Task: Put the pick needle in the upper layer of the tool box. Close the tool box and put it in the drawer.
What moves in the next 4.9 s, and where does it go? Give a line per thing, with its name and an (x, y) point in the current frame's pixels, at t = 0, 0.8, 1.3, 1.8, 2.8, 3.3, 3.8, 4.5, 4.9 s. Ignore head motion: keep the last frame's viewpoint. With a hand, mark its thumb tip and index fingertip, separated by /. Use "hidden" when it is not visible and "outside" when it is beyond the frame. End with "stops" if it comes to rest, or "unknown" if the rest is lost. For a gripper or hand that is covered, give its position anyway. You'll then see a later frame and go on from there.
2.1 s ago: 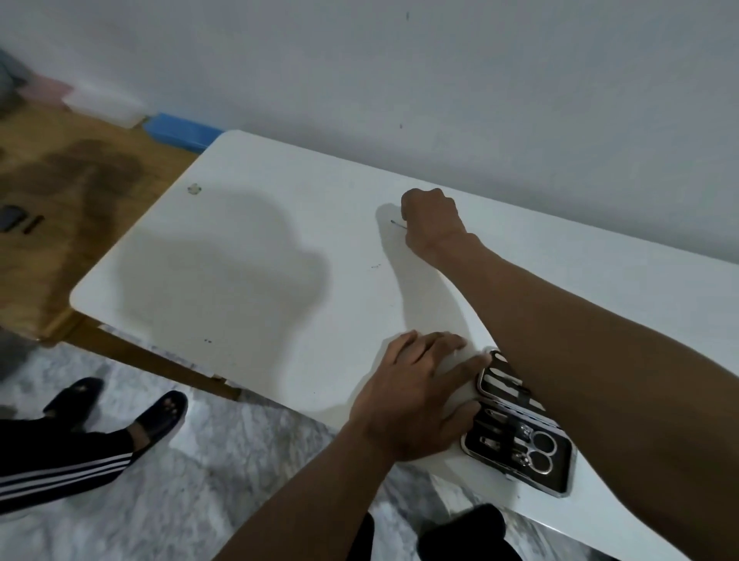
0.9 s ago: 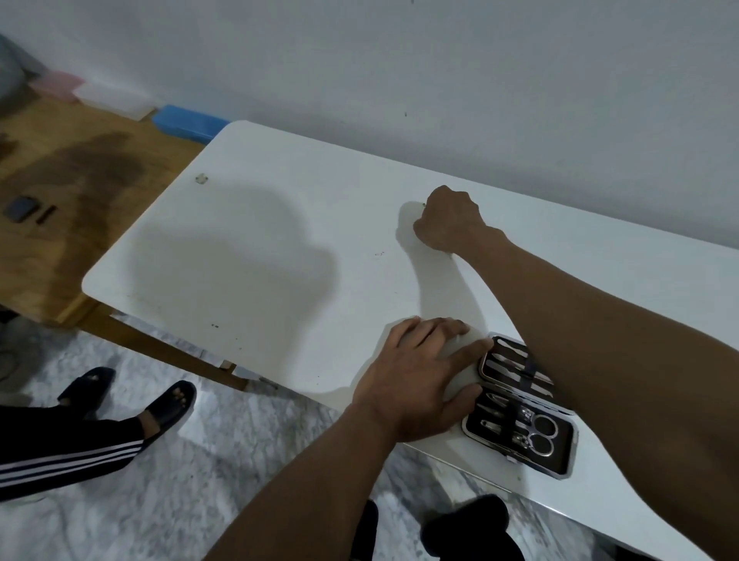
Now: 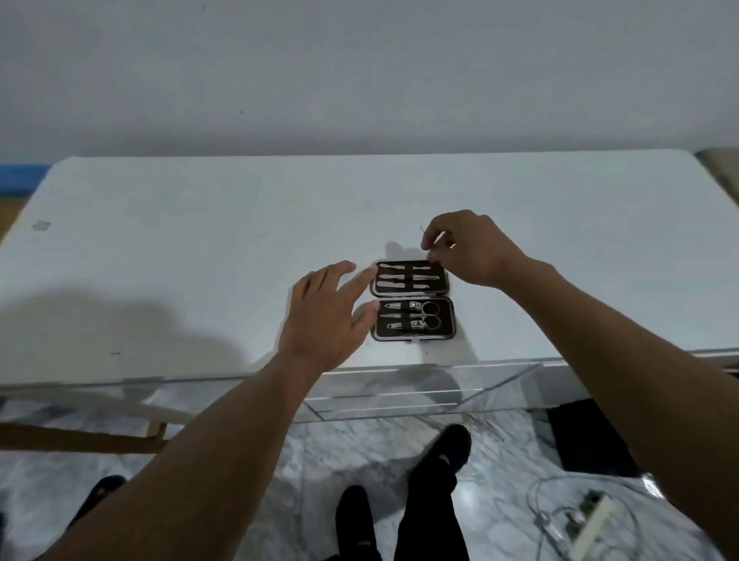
thin metal pick needle: (427, 236) (426, 264) (416, 267) (410, 267) stops
left hand: (369, 301)/(368, 267) (368, 300)/(368, 266) (367, 300)/(367, 265) (368, 300)/(368, 266) (366, 301)/(366, 267) (370, 300)/(369, 267) (372, 299)/(365, 271) (373, 296)/(372, 288) (368, 301)/(372, 277)
right hand: (439, 249)/(423, 247) (451, 262)/(437, 267) (443, 263)/(427, 267) (436, 261)/(421, 265) (427, 258)/(430, 263) (457, 285)/(451, 283) (465, 306)/(457, 308) (465, 297)/(450, 298) (455, 305)/(442, 277)

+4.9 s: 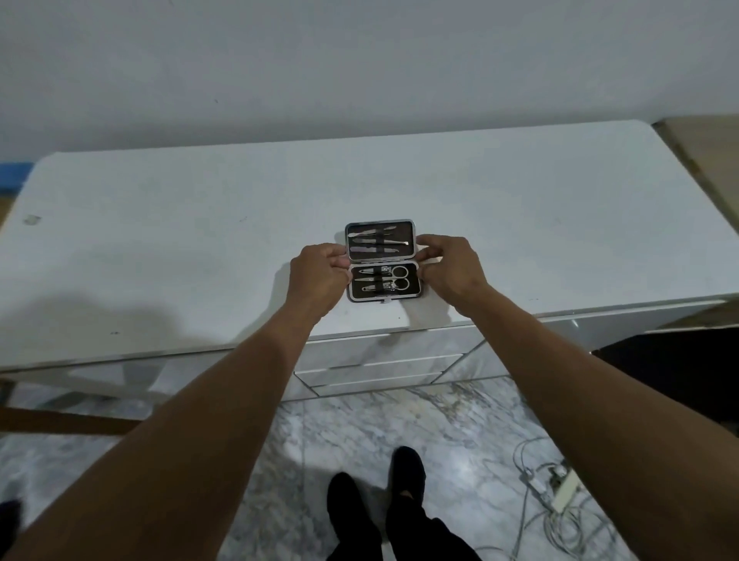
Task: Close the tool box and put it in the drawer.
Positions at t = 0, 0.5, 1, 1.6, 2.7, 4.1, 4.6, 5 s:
checkered manicure tool box: (383, 263) (385, 275) (383, 278) (382, 277) (381, 279) stops
white drawer: (386, 348) (386, 348) (386, 348) (386, 348) (386, 356) (398, 442) stops
left hand: (344, 274)/(347, 253) (351, 272)/(357, 265) (355, 286)/(348, 264) (358, 291)/(347, 271) (356, 389)/(334, 343) outside/(348, 509) (330, 333)/(308, 291) (318, 305)/(304, 270)
right hand: (423, 274)/(411, 249) (413, 235)/(417, 260) (409, 283)/(411, 269) (416, 277)/(410, 263) (401, 364)/(417, 330) (437, 534)/(447, 500) (390, 329)/(399, 303) (371, 298)/(379, 250)

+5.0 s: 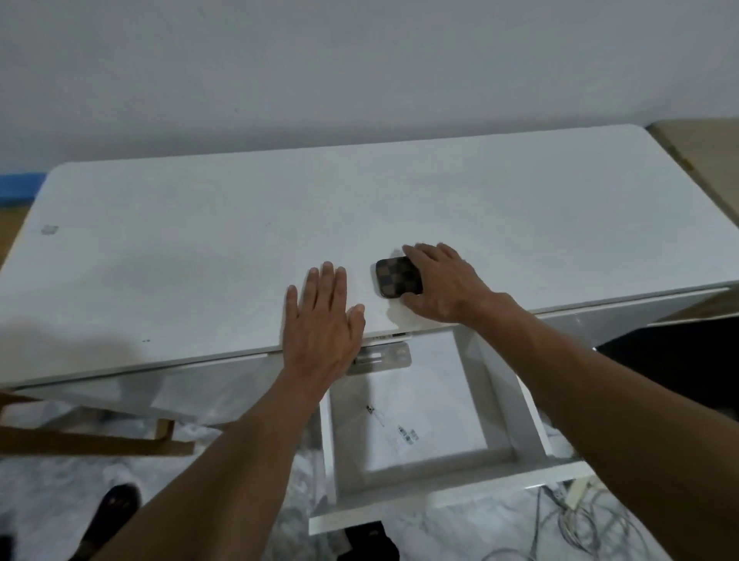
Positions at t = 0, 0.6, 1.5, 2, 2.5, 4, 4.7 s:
checkered manicure tool box: (406, 275) (430, 307) (418, 405) (412, 409) (423, 419) (424, 361) hidden
white drawer: (433, 440) (433, 440) (433, 440) (433, 440) (433, 440) (424, 379) (416, 350)
left hand: (353, 304)/(335, 270) (352, 304)/(333, 270) (351, 308)/(334, 276) (350, 309)/(332, 278) (361, 330)/(340, 298) (411, 443)/(389, 382) (395, 390)/(384, 328)
right hand: (404, 295)/(408, 248) (422, 328)/(435, 296) (418, 425)/(416, 390) (415, 432)/(412, 393) (425, 422)/(430, 394) (469, 442)/(468, 368) (448, 383)/(449, 329)

